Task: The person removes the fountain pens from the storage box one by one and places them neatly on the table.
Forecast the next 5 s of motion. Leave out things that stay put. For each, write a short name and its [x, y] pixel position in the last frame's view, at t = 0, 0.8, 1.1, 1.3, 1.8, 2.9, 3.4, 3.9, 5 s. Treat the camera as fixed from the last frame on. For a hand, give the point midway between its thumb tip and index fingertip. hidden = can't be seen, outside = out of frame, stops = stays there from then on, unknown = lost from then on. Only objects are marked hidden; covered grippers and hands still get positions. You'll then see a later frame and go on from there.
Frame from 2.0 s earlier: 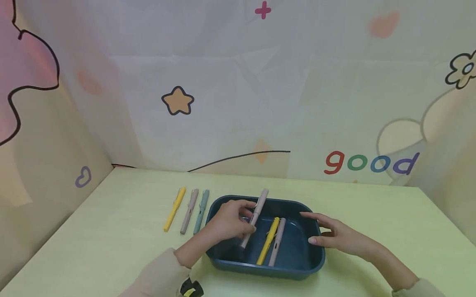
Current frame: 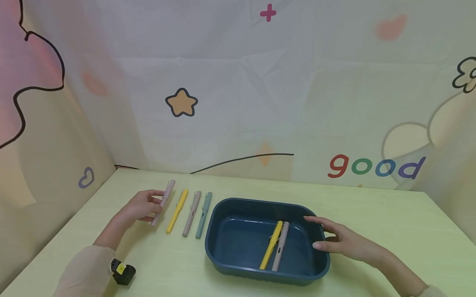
left hand: [172, 198] [171, 205] [172, 205] [172, 206] [170, 205] [220, 198] [261, 217] [273, 230] [270, 242]

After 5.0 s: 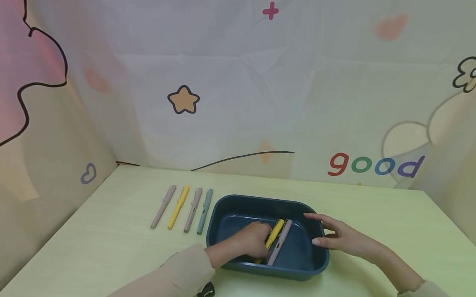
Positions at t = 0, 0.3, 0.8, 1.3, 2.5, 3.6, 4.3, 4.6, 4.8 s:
yellow fountain pen: [270, 240] [270, 236] [253, 215] [228, 205] [164, 199] [151, 201] stops
left hand: [270, 239] [269, 234] [255, 210] [232, 200] [172, 195] [159, 199] stops

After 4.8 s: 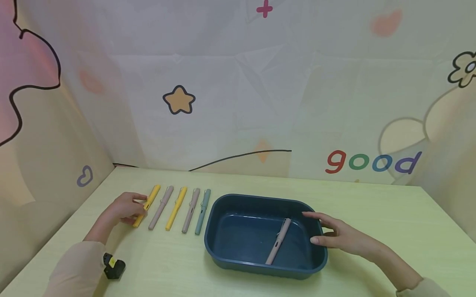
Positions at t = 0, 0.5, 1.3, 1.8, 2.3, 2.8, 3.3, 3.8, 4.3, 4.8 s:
pale pink fountain pen: [278, 241] [278, 241] [278, 241] [278, 241] [278, 241] [278, 241] [279, 240] [279, 240] [279, 235] [270, 220]
left hand: [155, 203] [153, 198] [191, 191] [232, 198] [269, 216] [283, 226] [280, 237] [273, 245] [278, 233] [270, 214]

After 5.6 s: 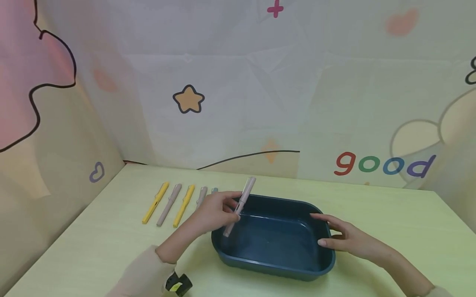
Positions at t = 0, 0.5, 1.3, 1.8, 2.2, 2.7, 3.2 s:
pale pink fountain pen: [239, 207] [207, 200] [164, 196] [147, 194] [144, 196] [143, 200] hidden
left hand: [244, 201] [213, 195] [173, 190] [158, 189] [153, 192] [152, 196] unknown

